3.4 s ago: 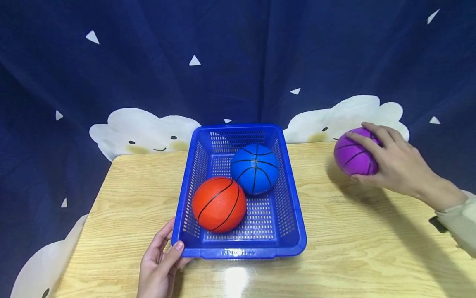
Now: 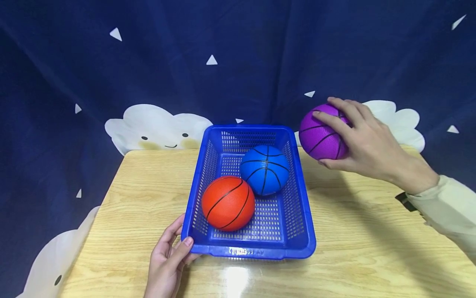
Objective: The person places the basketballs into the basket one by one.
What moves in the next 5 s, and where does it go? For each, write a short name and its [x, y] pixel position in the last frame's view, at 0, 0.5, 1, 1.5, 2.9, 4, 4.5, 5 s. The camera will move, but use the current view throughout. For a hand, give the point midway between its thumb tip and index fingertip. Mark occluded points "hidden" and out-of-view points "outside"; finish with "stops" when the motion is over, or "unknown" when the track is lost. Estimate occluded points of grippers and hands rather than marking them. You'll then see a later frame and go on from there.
purple basketball: [326, 132] [320, 131] [314, 130] [304, 127] [268, 124] [241, 126] [229, 128] [222, 133]
right hand: [320, 138] [314, 137] [308, 135] [299, 133] [262, 131] [235, 134] [223, 136] [215, 141]

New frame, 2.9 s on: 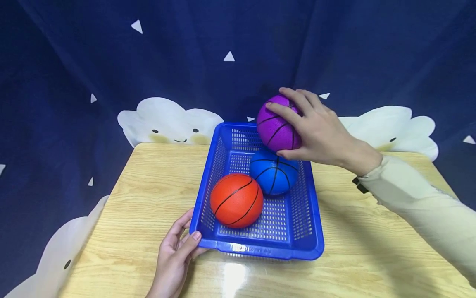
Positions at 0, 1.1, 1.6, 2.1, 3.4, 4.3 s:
purple basketball: [282, 124] [255, 124] [242, 126] [235, 130] [229, 141] [237, 138]
right hand: [276, 131] [249, 132] [236, 133] [227, 138] [217, 146] [255, 147]

